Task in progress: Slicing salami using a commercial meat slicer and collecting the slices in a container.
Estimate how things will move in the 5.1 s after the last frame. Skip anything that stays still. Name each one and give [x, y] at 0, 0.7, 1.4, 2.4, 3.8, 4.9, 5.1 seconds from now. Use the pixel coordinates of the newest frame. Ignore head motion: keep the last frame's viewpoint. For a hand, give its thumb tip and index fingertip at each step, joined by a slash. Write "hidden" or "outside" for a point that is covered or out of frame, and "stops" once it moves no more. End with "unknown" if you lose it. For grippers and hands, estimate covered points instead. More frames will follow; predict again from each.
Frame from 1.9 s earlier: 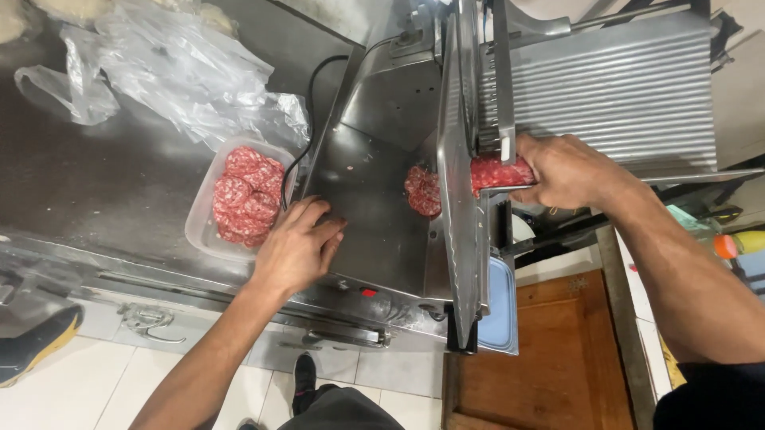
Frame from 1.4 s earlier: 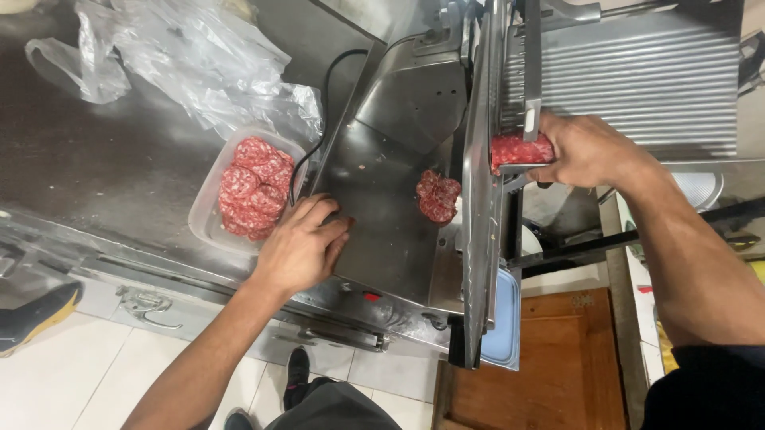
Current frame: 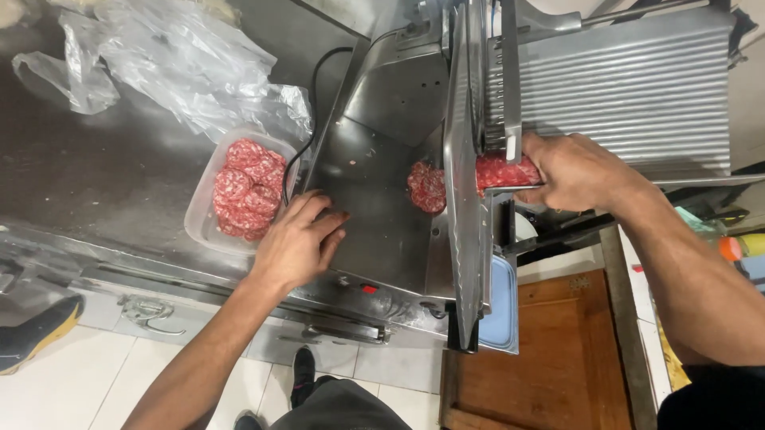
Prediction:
salami log: [508, 172] [509, 132] [509, 207] [507, 137] [528, 256] [509, 254] [504, 237]
ribbed steel slicer carriage: [619, 102] [616, 60] [624, 127] [608, 71] [594, 170] [608, 169] [608, 169]
left hand: [340, 235]/[345, 216] [338, 234]/[342, 217] [338, 233]/[342, 217] [337, 236]/[342, 220] [293, 273]/[291, 256] [294, 182]/[296, 172] [345, 187]/[346, 177]
right hand: [514, 202]/[525, 159] [524, 163]/[530, 131] [520, 239]/[527, 196] [520, 166]/[529, 134] [552, 285]/[552, 231] [551, 257]/[558, 278] [547, 231]/[551, 235]

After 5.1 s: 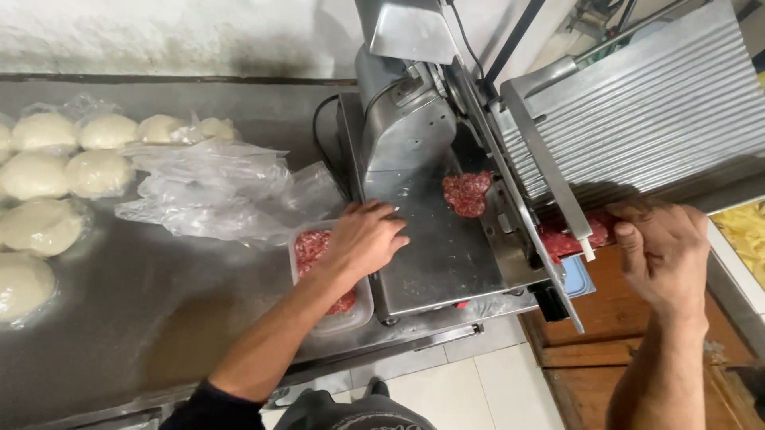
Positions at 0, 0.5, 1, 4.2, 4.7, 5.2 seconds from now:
pile of salami slices: [466, 192] [480, 190] [445, 222] [329, 298] hidden hidden
left hand: [404, 242]/[398, 229] [483, 215]/[468, 198] [424, 247]/[443, 224] [311, 316]/[323, 323] [300, 312]/[301, 318] [363, 265]/[359, 269]

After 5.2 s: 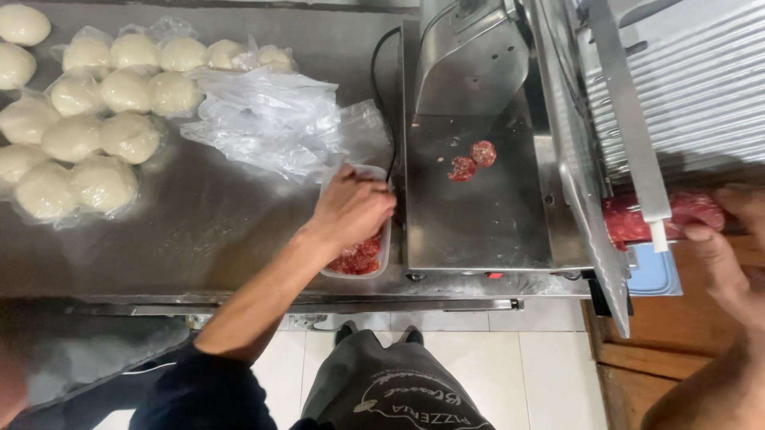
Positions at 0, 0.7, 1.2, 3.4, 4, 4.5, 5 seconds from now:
salami log: [661, 216] [639, 194] [638, 194] hidden [662, 184] [702, 199] [731, 208]
ribbed steel slicer carriage: [687, 96] [687, 96] [687, 96] [687, 96] [687, 96] [687, 96] outside
small bunch of leftover salami slices: [472, 161] [460, 154] [461, 155] [352, 223] hidden hidden hidden
left hand: [387, 212]/[383, 216] [470, 139]/[467, 140] [458, 148]/[452, 149] [355, 248]/[364, 247] [374, 258]/[373, 245] [690, 306]/[652, 292] [684, 221]/[670, 205]
right hand: [693, 228]/[721, 215] [654, 201]/[695, 183] [654, 201]/[694, 181] unknown

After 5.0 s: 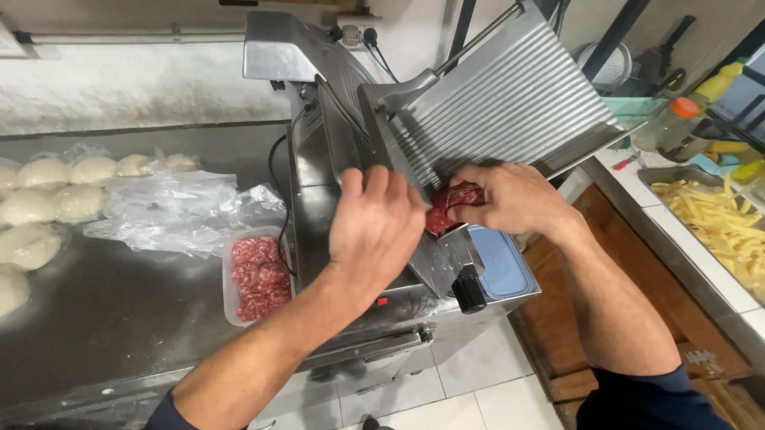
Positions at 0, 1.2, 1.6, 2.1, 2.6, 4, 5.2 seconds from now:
salami log: [454, 207] [426, 212] [428, 220] [431, 230] [438, 233] [405, 160] [410, 186]
ribbed steel slicer carriage: [508, 107] [477, 96] [479, 96] [487, 107] [495, 114] [463, 75] [480, 75]
left hand: [403, 211]/[395, 203] [360, 200]/[351, 198] [382, 204]/[367, 210] [397, 241]/[388, 244] [414, 244]/[392, 258] [302, 267]/[291, 257] [292, 272]/[288, 262]
right hand: [458, 216]/[457, 186] [443, 226]/[429, 190] [446, 231]/[431, 196] [457, 252]/[443, 204] [462, 252]/[450, 208] [419, 178]/[423, 148] [431, 203]/[423, 166]

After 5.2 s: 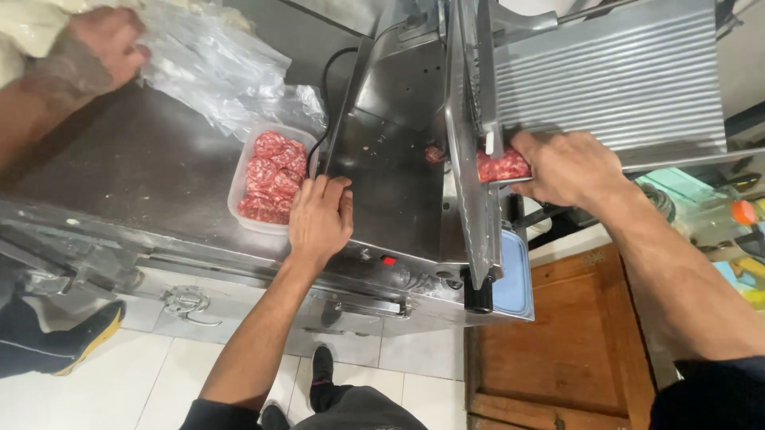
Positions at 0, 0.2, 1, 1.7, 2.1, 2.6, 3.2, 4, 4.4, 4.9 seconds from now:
salami log: [503, 165] [503, 172] [505, 121] [506, 150] [502, 167] [503, 134] [504, 129] [503, 161] [502, 135] [506, 124]
ribbed steel slicer carriage: [604, 90] [604, 88] [587, 49] [608, 66] [604, 80] [589, 56] [596, 46] [603, 72] [591, 54] [598, 48]
right hand: [517, 191]/[528, 151] [513, 198]/[533, 169] [514, 144]/[529, 116] [520, 177]/[527, 143] [517, 191]/[526, 161] [515, 155]/[526, 125] [518, 156]/[525, 127] [519, 185]/[526, 154] [516, 158]/[523, 131] [521, 149]/[525, 119]

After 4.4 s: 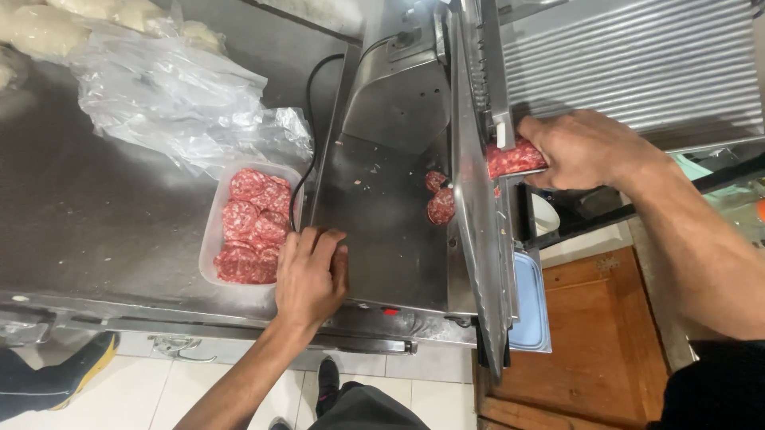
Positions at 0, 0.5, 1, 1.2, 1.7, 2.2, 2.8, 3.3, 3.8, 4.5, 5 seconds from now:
salami log: [515, 159] [521, 148] [517, 232] [521, 225] [515, 171] [517, 135] [527, 246] [525, 221] [518, 172] [528, 177] [532, 255]
ribbed steel slicer carriage: [628, 66] [638, 60] [652, 135] [662, 116] [638, 84] [637, 46] [681, 144] [670, 109] [627, 84] [668, 83] [702, 155]
left hand: [340, 249]/[340, 235] [341, 253]/[341, 237] [335, 254]/[337, 239] [338, 256]/[339, 239] [341, 253]/[341, 237] [341, 257]/[342, 242] [342, 261]/[341, 245] [347, 263]/[344, 245] [349, 263]/[347, 243] [348, 276]/[346, 259] [346, 271]/[350, 251]
right hand: [533, 186]/[540, 154] [539, 178]/[544, 141] [543, 264]/[543, 219] [544, 258]/[541, 212] [538, 199]/[534, 167] [536, 167]/[532, 129] [553, 279]/[553, 236] [551, 253]/[542, 204] [539, 201]/[526, 156] [554, 208]/[548, 167] [555, 286]/[554, 235]

